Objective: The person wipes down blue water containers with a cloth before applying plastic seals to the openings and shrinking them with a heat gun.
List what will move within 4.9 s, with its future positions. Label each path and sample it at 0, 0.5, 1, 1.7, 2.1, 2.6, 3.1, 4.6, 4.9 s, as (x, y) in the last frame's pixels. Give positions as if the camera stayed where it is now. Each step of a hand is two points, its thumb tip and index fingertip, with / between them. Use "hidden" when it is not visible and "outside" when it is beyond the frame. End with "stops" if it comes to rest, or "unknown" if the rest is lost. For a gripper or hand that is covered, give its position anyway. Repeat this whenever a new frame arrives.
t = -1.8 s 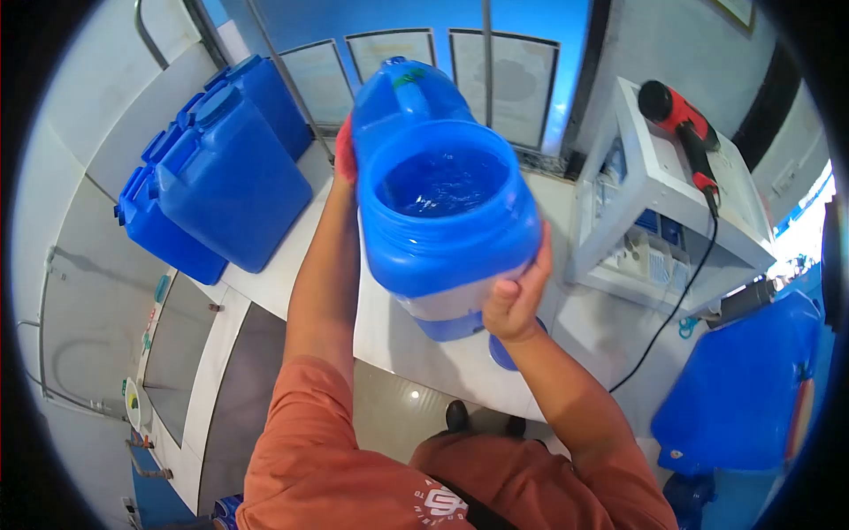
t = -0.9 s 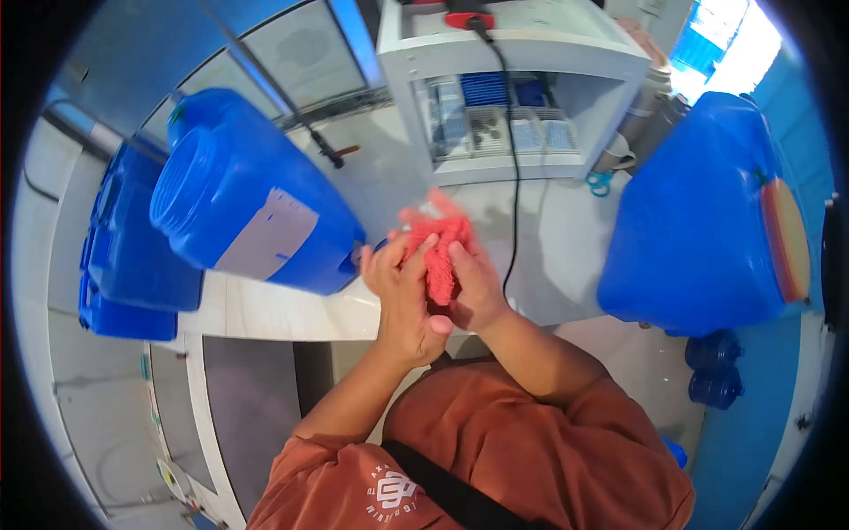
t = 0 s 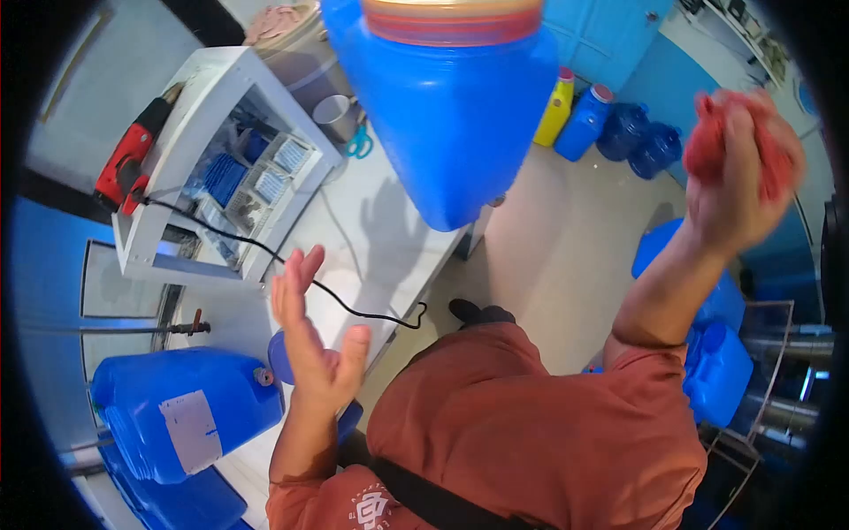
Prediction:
red cloth: (732, 143) (613, 203) (201, 146) (168, 116) stops
dark blue round lid: (280, 356) (280, 356) (316, 361) (119, 446) stops
printed plastic seal band: hidden hidden hidden hidden hidden (214, 183) (232, 340) (219, 451) (235, 494)
left hand: (368, 332)/(288, 263) (308, 347)/(258, 317) (339, 368)/(295, 365) (113, 433)/(87, 416) (106, 415)/(103, 424) (122, 444)/(92, 416) (229, 351)/(231, 341) (216, 459)/(206, 471) (235, 484)/(215, 486)
right hand: (727, 110)/(739, 113) (599, 203)/(606, 193) (167, 220)/(161, 143) (221, 198)/(220, 189) (226, 243)/(225, 234) (224, 174)/(228, 170) (257, 384)/(246, 357) (223, 422)/(211, 403) (211, 397)/(190, 391)

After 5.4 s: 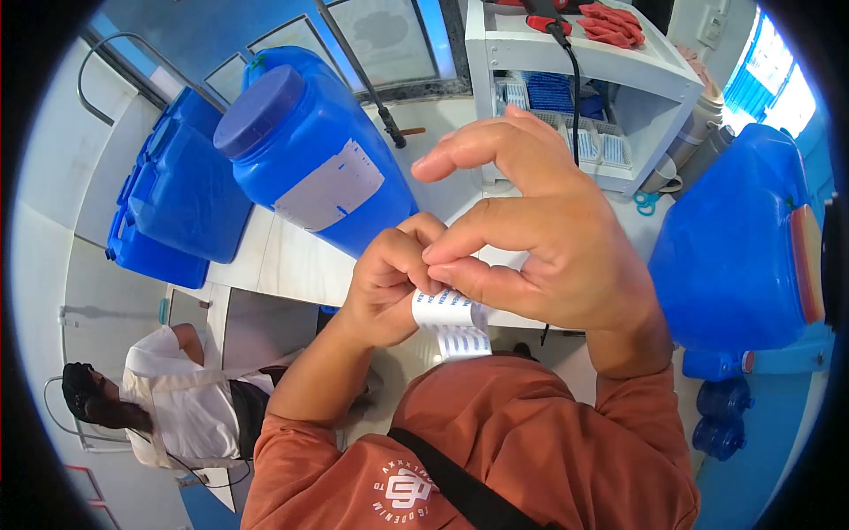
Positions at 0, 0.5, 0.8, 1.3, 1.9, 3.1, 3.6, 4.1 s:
printed plastic seal band: (451, 319) (456, 312) (431, 329) (420, 337) (421, 338) (413, 330) (432, 338) (435, 319)
left hand: (455, 307)/(427, 284) (460, 303)/(437, 281) (441, 328)/(417, 293) (413, 330)/(396, 302) (415, 333)/(398, 307) (405, 294)/(386, 273) (417, 301)/(403, 282) (446, 296)/(425, 287)
right hand: (456, 269)/(460, 255) (474, 234)/(476, 226) (536, 189)/(530, 187) (587, 160)/(588, 161) (584, 172)/(584, 166) (610, 188)/(615, 163) (608, 198)/(607, 175) (595, 206)/(605, 184)

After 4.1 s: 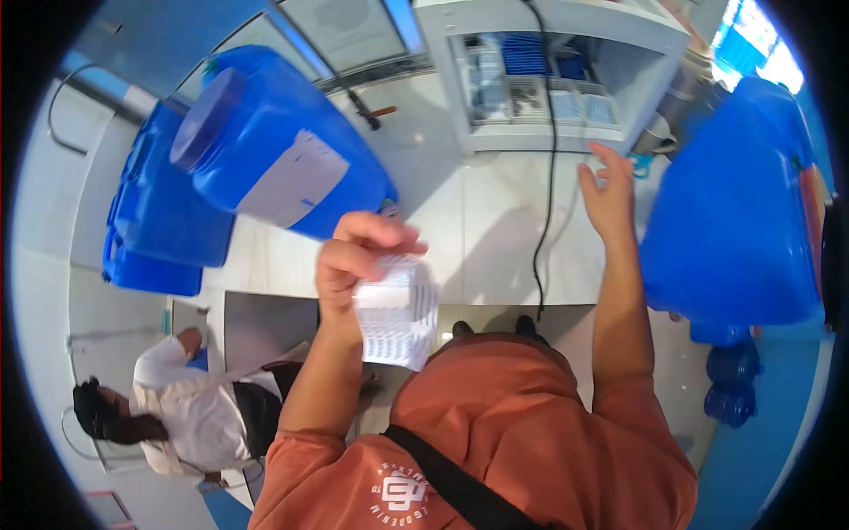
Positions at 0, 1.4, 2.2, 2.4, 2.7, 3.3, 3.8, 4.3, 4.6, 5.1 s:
printed plastic seal band: (395, 313) (187, 153) (193, 131) (207, 117) (219, 118) (222, 115) (222, 121) (225, 117) (220, 123) (216, 129)
red and black heat gun: outside outside outside outside outside outside (568, 111) (477, 195) (476, 192) (461, 148)
left hand: (405, 287)/(381, 279) (162, 240)/(129, 185) (156, 166)/(159, 113) (190, 107)/(186, 46) (221, 117)/(217, 55) (208, 160)/(234, 48) (201, 164)/(229, 41) (198, 170)/(235, 49) (199, 157)/(219, 51) (144, 85)/(184, 84)
right hand: (581, 171)/(590, 147) (176, 120)/(205, 91) (186, 109)/(200, 74) outside outside outside (540, 205)/(518, 161) (499, 248)/(472, 216) (496, 253)/(477, 223) (457, 240)/(435, 212)

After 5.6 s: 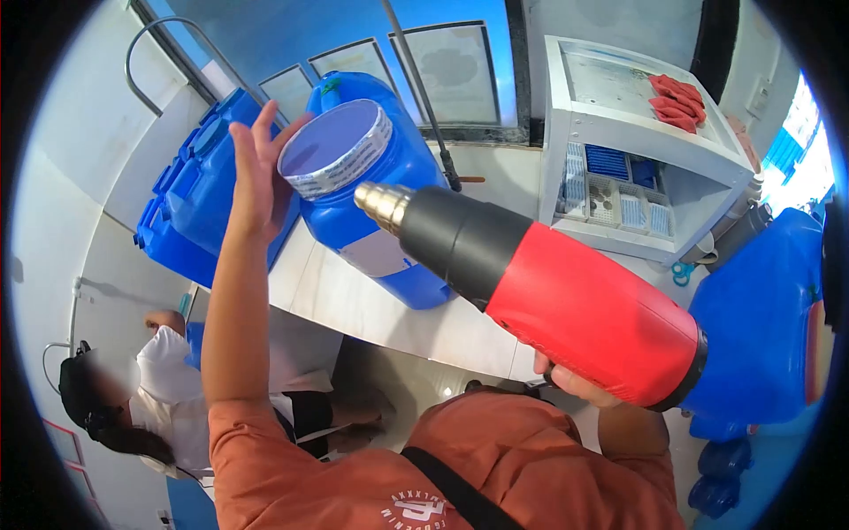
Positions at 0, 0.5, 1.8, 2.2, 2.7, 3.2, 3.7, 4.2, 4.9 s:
blue water container with white label: (371, 196) (379, 198) (389, 201) (405, 206) (412, 193) (390, 188) (385, 186) (402, 239) (547, 493)
red cloth: (677, 103) (677, 103) (677, 103) (677, 103) (672, 109) (695, 115) stops
dark blue round lid: (330, 140) (330, 140) (347, 142) (338, 146) (340, 144) (344, 148) (333, 150) (329, 194) outside
printed plastic seal band: (340, 160) (340, 160) (356, 158) (345, 158) (344, 162) (358, 164) (351, 167) (339, 206) (523, 504)
red and black heat gun: (550, 289) (582, 253) (662, 168) (618, 41) (610, 58) stops
left hand: (223, 124)/(283, 109) (221, 136)/(281, 116) (390, 126)/(380, 96) (380, 128)/(383, 110) (376, 143)/(352, 112) (368, 171)/(387, 100) (319, 110)/(345, 71) (338, 123)/(319, 120) outside/(490, 514)
right hand: (573, 348)/(551, 337) (578, 336)/(554, 317) (672, 236)/(640, 194) (622, 77)/(628, 79) (669, 102)/(671, 95) (623, 178)/(612, 142) (481, 358)/(472, 344) (519, 423)/(515, 406) (536, 513)/(601, 441)

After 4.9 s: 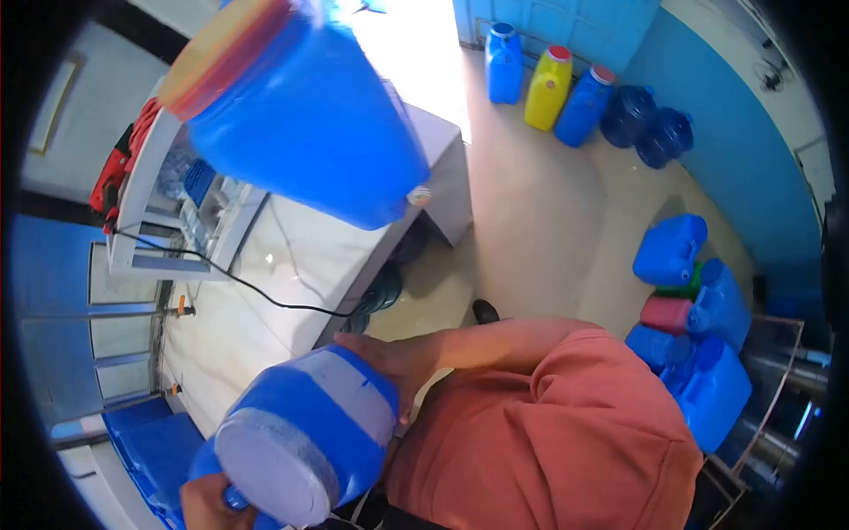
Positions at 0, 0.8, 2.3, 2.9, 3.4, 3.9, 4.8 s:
blue water container with white label: (312, 431) (530, 278) (606, 146) stops
dark blue round lid: (272, 468) (557, 248) (627, 114) stops
blue water container with spigot: (308, 122) (308, 122) (222, 192) (144, 442) (162, 418) (143, 406) (175, 386)
orange round lid: (223, 53) hidden (72, 337) (147, 383) (167, 364) (210, 310) (197, 326)
left hand: (250, 509)/(242, 483) (538, 285)/(526, 282) (38, 179)/(59, 155) (92, 455)/(78, 441) (180, 372)/(167, 370) (180, 354)/(169, 348) (97, 393)/(106, 388)
right hand: (414, 420)/(341, 338) (658, 360)/(660, 358) (493, 173)/(479, 152) (219, 298)/(225, 293) (168, 358)/(172, 337) (216, 334)/(200, 284) (197, 337)/(189, 301)

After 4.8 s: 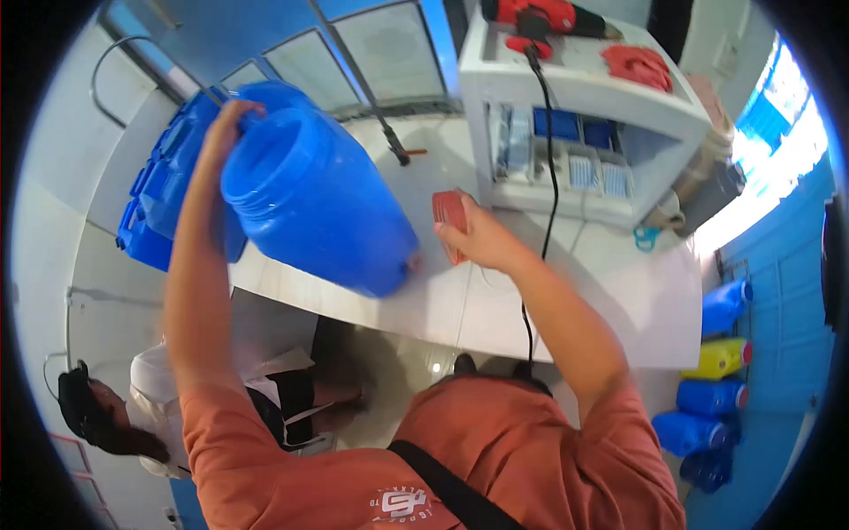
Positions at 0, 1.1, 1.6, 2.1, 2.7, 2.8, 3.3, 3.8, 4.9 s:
orange round lid: (451, 225) (441, 283) (458, 286) (458, 286) (458, 286) (458, 286) hidden hidden hidden
translucent round inner lid: hidden (504, 264) (530, 259) (455, 291) (464, 294) (464, 294) hidden hidden hidden
left hand: (245, 97)/(260, 105) (352, 262)/(343, 260) (401, 261)/(406, 271) (400, 249)/(410, 262) (520, 322)/(528, 308) (555, 348)/(566, 341) (601, 454)/(606, 457) outside outside
right hand: (438, 233)/(461, 189) (451, 308)/(427, 281) (496, 281)/(498, 268) (461, 323)/(464, 300) (594, 394)/(596, 389) (595, 413)/(598, 412) (440, 518)/(435, 518) (461, 521)/(454, 517) outside

